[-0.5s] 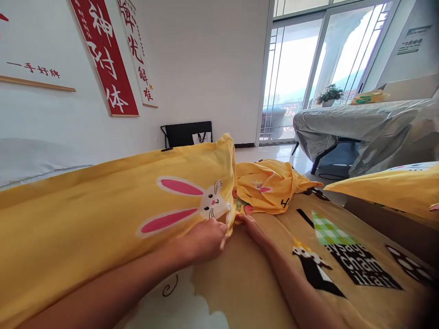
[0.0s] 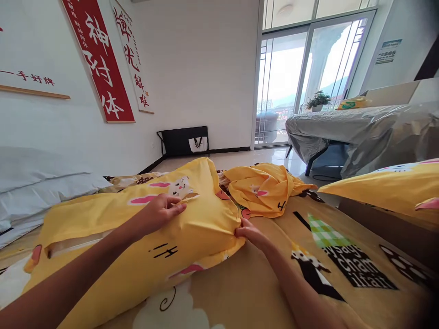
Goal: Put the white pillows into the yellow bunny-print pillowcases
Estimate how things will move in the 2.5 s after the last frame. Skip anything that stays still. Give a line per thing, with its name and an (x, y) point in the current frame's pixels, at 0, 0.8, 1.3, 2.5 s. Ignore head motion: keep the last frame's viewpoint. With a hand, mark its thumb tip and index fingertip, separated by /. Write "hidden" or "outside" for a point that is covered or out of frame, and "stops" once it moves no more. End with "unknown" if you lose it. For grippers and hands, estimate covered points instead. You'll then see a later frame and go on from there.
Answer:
pillow in yellow bunny-print pillowcase: (141, 242) (141, 243) (147, 238) (149, 246)
left hand: (190, 206)/(182, 216) (242, 251)/(242, 240) (240, 258)/(239, 260) (260, 285)/(254, 288)
right hand: (235, 232)/(231, 224) (245, 239)/(244, 237) (240, 219)/(248, 227) (231, 216)/(237, 225)

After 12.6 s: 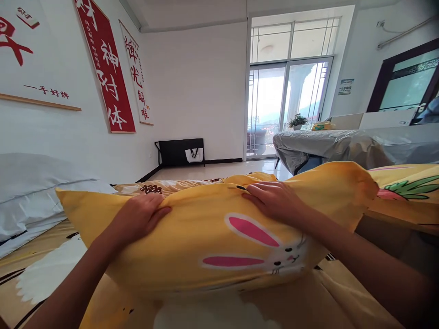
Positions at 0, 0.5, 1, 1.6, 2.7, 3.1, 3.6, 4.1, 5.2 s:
pillow in yellow bunny-print pillowcase: (219, 238) (212, 213) (216, 231) (213, 230) (214, 217) (208, 208) (210, 216) (209, 229) (205, 243)
left hand: (169, 207)/(161, 210) (165, 168)/(147, 180) (216, 190)/(210, 187) (159, 206)/(150, 205) (145, 184)/(140, 190) (137, 167)/(124, 178) (141, 211)/(148, 216) (135, 205)/(136, 216) (177, 224)/(177, 231)
right hand: (245, 193)/(252, 197) (239, 164)/(250, 168) (220, 186)/(224, 186) (269, 183)/(277, 185) (262, 171)/(269, 175) (269, 160)/(279, 167) (273, 189)/(264, 193) unknown

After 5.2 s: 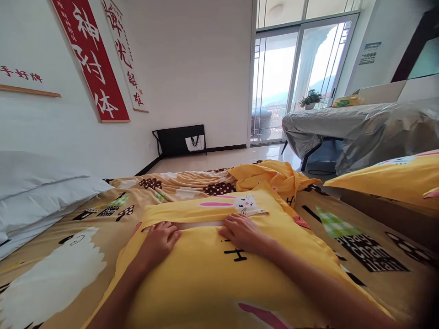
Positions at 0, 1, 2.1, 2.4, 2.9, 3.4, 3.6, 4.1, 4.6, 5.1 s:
pillow in yellow bunny-print pillowcase: (213, 254) (218, 246) (220, 250) (219, 249) (219, 249) (219, 252) (218, 251) (210, 252) (212, 247) (209, 250)
left hand: (178, 231)/(178, 238) (200, 233)/(203, 226) (201, 238)/(202, 234) (200, 238)/(202, 234) (201, 239)/(201, 233) (200, 238)/(202, 233) (199, 238)/(201, 232) (191, 238)/(196, 227) (145, 218)/(146, 221) (147, 225)/(146, 230)
right hand: (220, 229)/(227, 232) (251, 221)/(259, 231) (270, 211)/(269, 217) (273, 210)/(271, 217) (263, 210)/(267, 215) (262, 210)/(263, 213) (248, 208)/(249, 211) (183, 215)/(183, 216) (160, 219)/(160, 219) (154, 223)/(153, 224)

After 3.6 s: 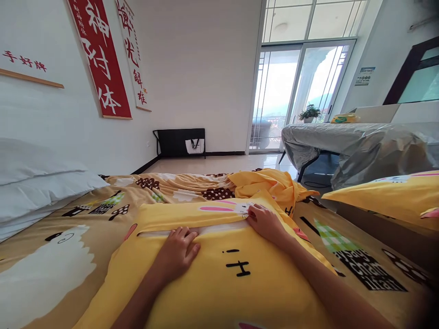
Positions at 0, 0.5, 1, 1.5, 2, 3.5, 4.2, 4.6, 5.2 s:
pillow in yellow bunny-print pillowcase: (217, 259) (209, 260) (211, 254) (208, 258) (209, 257) (208, 256) (207, 258) (205, 258) (203, 260)
left hand: (199, 244)/(200, 238) (190, 244)/(195, 233) (143, 220)/(144, 222) (144, 227)/(142, 232) (141, 226)/(138, 234) (139, 225)/(135, 233) (137, 232)/(134, 236) (143, 229)/(146, 230) (157, 217)/(157, 224)
right hand: (249, 216)/(249, 218) (182, 219)/(182, 219) (159, 221)/(158, 221) (151, 225)/(151, 226) (141, 235)/(141, 239) (145, 230)/(148, 226) (147, 229)/(149, 225) (160, 225)/(161, 228) (162, 224)/(162, 223)

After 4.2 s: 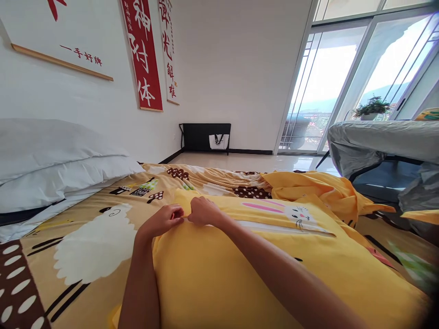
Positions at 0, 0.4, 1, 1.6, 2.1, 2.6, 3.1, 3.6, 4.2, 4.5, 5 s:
pillow in yellow bunny-print pillowcase: (261, 260) (261, 261) (257, 262) (257, 265) (260, 263) (263, 262) (267, 259) (265, 256) (281, 251) (273, 256) (271, 260)
left hand: (184, 219)/(180, 221) (191, 217)/(193, 218) (201, 207)/(202, 214) (204, 203)/(199, 214) (204, 204)/(198, 215) (205, 204)/(198, 215) (206, 204)/(198, 215) (205, 205)/(197, 216) (308, 227)/(301, 223) (317, 219)/(313, 225) (312, 222)/(310, 228)
right hand: (193, 218)/(192, 214) (207, 216)/(206, 218) (210, 215)/(207, 214) (220, 219)/(222, 223) (246, 222)/(247, 227) (263, 223)/(266, 228) (274, 222)/(277, 227) unknown

